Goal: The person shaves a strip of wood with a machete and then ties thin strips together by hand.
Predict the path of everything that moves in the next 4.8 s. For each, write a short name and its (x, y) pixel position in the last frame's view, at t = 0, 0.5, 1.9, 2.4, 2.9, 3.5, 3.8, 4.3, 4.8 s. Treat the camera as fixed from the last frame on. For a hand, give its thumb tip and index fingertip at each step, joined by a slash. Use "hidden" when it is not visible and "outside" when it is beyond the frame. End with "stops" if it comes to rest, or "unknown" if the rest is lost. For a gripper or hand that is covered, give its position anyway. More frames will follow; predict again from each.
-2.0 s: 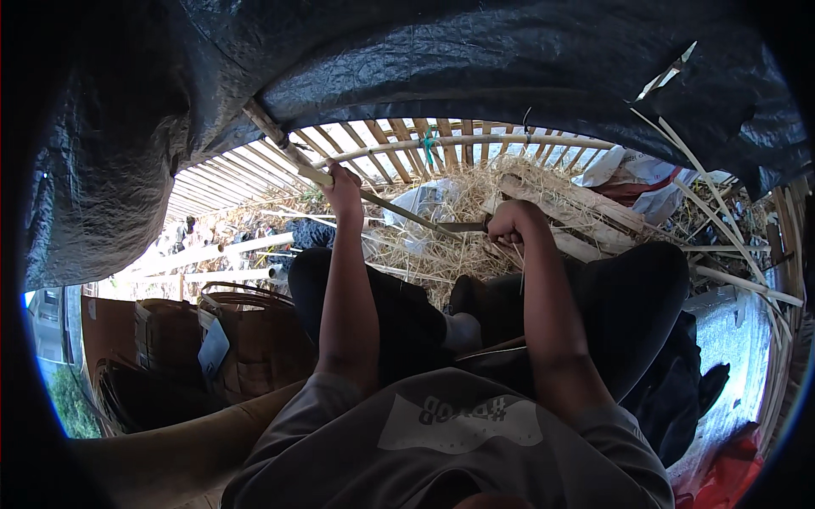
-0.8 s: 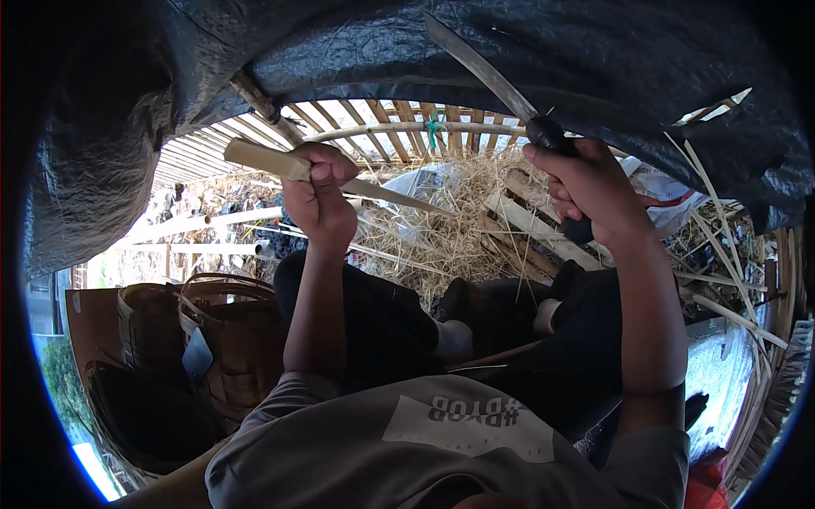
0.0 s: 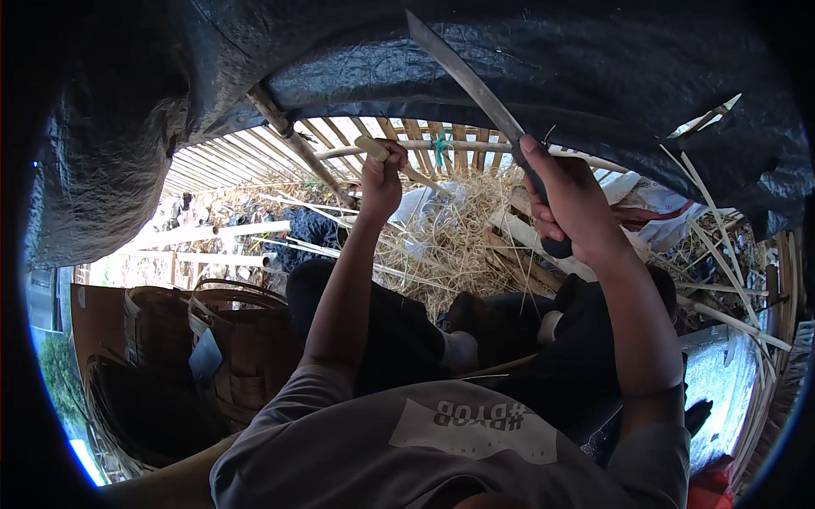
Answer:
machete with black handle: (490, 106) (406, 130) (428, 107) (433, 115) (438, 108) (431, 76) (429, 92) (403, 108) (403, 121)
flat bamboo strip: (405, 169) (417, 148) (434, 152) (432, 158) (445, 160) (425, 134) (434, 140) (432, 153) (431, 158)
left hand: (398, 151)/(403, 156) (424, 149)/(430, 150) (422, 146)/(417, 131) (427, 136)/(422, 123) (445, 139)/(436, 140) (432, 137)/(438, 145) (439, 146)/(445, 153) (440, 170)/(444, 168) (447, 172)/(450, 166)
right hand: (526, 145)/(541, 195) (452, 193)/(470, 220) (463, 167)/(475, 197) (462, 174)/(471, 208) (462, 170)/(471, 199) (459, 154)/(459, 175) (460, 150)/(465, 185) (447, 177)/(463, 206) (434, 186)/(449, 206)

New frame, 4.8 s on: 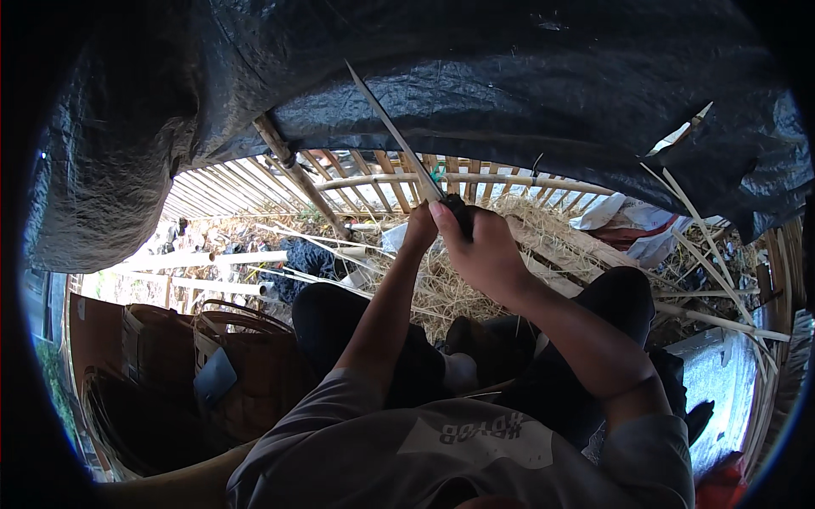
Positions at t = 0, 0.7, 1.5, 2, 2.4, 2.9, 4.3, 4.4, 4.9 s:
machete with black handle: (410, 153) (409, 154) (426, 162) (445, 160) (434, 168) (439, 165) (465, 145) (465, 146) (478, 143)
flat bamboo strip: (427, 190) (429, 193) (441, 192) (446, 194) (450, 197) (454, 199) (476, 193) (475, 194) (471, 172)
left hand: (442, 202)/(444, 197) (437, 209)/(436, 207) (446, 207)/(441, 210) (449, 206)/(444, 209) (451, 213)/(447, 217) (453, 213)/(449, 218) (466, 173)/(460, 161) (466, 174)/(461, 162) (472, 180)/(466, 172)
right hand: (438, 210)/(450, 229) (440, 211)/(457, 234) (466, 217)/(496, 220) (475, 203)/(497, 224) (460, 233)/(502, 238) (466, 224)/(504, 232) (488, 201)/(516, 206) (489, 206)/(515, 209) (501, 201)/(515, 197)

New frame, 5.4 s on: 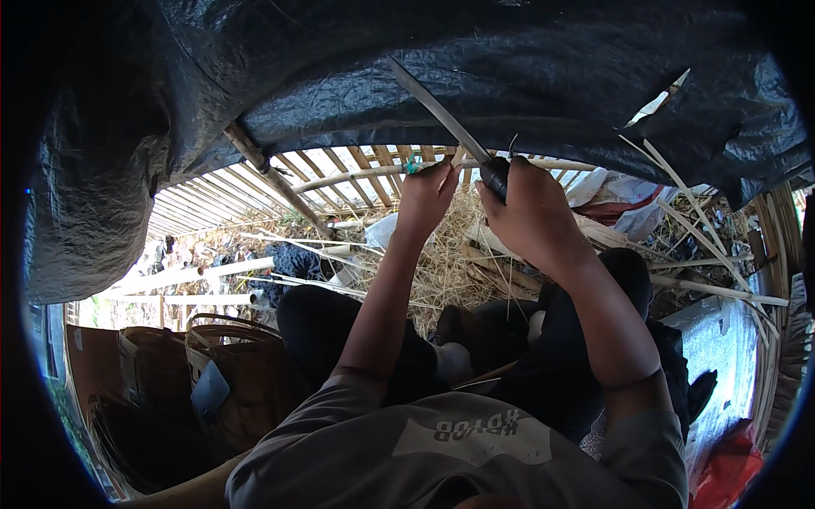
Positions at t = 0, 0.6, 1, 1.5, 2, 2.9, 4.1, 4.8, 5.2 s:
machete with black handle: (458, 132) (449, 127) (450, 129) (448, 124) (453, 132) (456, 138) (439, 145) (379, 159) (372, 172)
flat bamboo strip: (457, 159) (448, 155) (448, 158) (456, 160) (459, 166) (462, 170) (451, 174) (403, 190) (415, 217)
left hand: (456, 172)/(448, 175) (449, 167)/(443, 168) (449, 170)/(445, 164) (452, 175)/(450, 166) (455, 178)/(451, 171) (457, 182)/(453, 173) (447, 187)/(447, 183) (436, 180)/(444, 179) (392, 186)/(400, 201)
right hand: (484, 187)/(507, 183) (472, 177)/(489, 179) (469, 181)/(488, 196) (477, 186)/(498, 184) (482, 191)/(503, 187) (488, 197)/(506, 188) (457, 175)/(470, 210) (437, 235)/(438, 188) (521, 291)/(578, 234)

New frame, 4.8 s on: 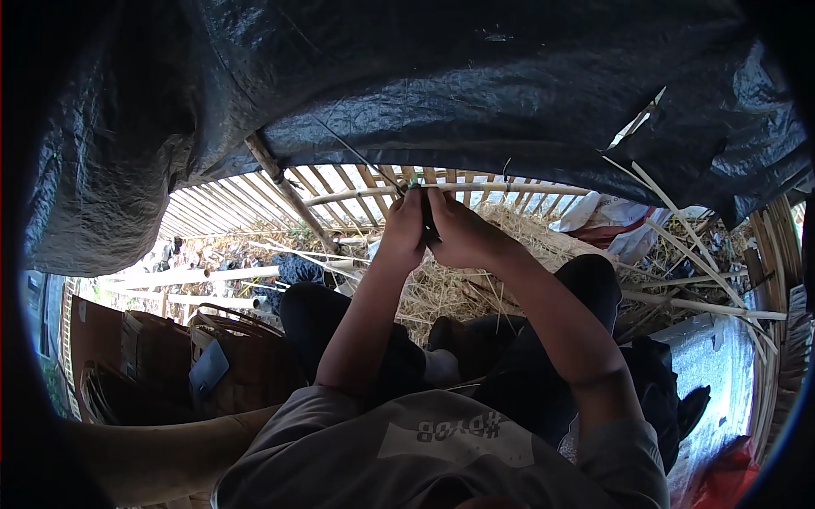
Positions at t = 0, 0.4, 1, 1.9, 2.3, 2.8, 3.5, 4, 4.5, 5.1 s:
machete with black handle: (379, 172) (373, 181) (369, 186) (381, 185) (373, 209) (373, 201) (370, 215) (373, 214) (384, 211) (387, 211)
flat bamboo strip: (399, 200) (407, 222) (397, 225) (397, 200) (393, 216) (402, 210) (342, 197) (348, 198) (354, 194) (359, 194)
left hand: (427, 192)/(434, 192) (389, 194)/(396, 208) (379, 198)/(385, 212) (404, 198)/(418, 214) (399, 230)/(393, 216) (406, 218)/(411, 207) (329, 194)/(342, 194) (328, 193)/(348, 199) (338, 187)/(351, 194) (350, 189)/(359, 192)
right hand: (426, 239)/(429, 199) (500, 291)/(552, 240) (527, 215)/(538, 201) (411, 268)/(420, 229) (408, 247)/(437, 247) (413, 239)/(438, 235) (412, 250)/(438, 251) (410, 247)/(445, 260) (421, 243)/(459, 252) (421, 245)/(445, 235)

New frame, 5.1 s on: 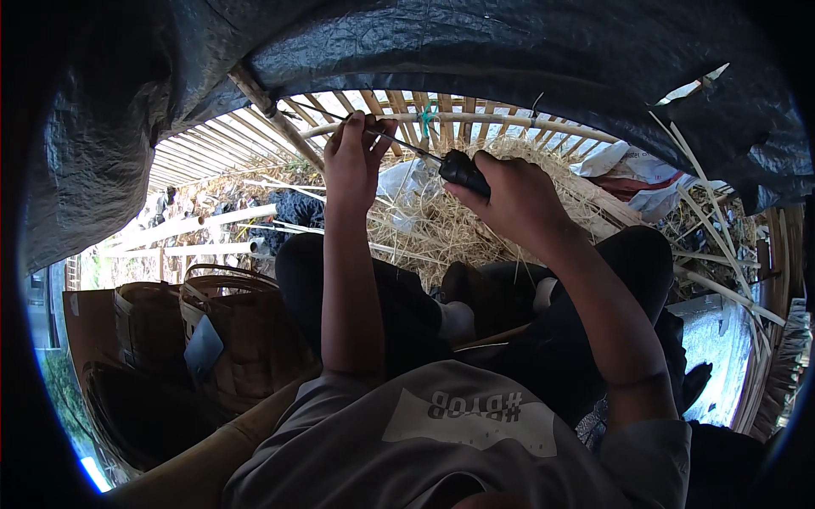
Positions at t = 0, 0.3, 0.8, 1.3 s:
right hand: (455, 191)/(484, 179) (460, 186)/(489, 173) (436, 186)/(481, 181) (430, 188)/(478, 192)

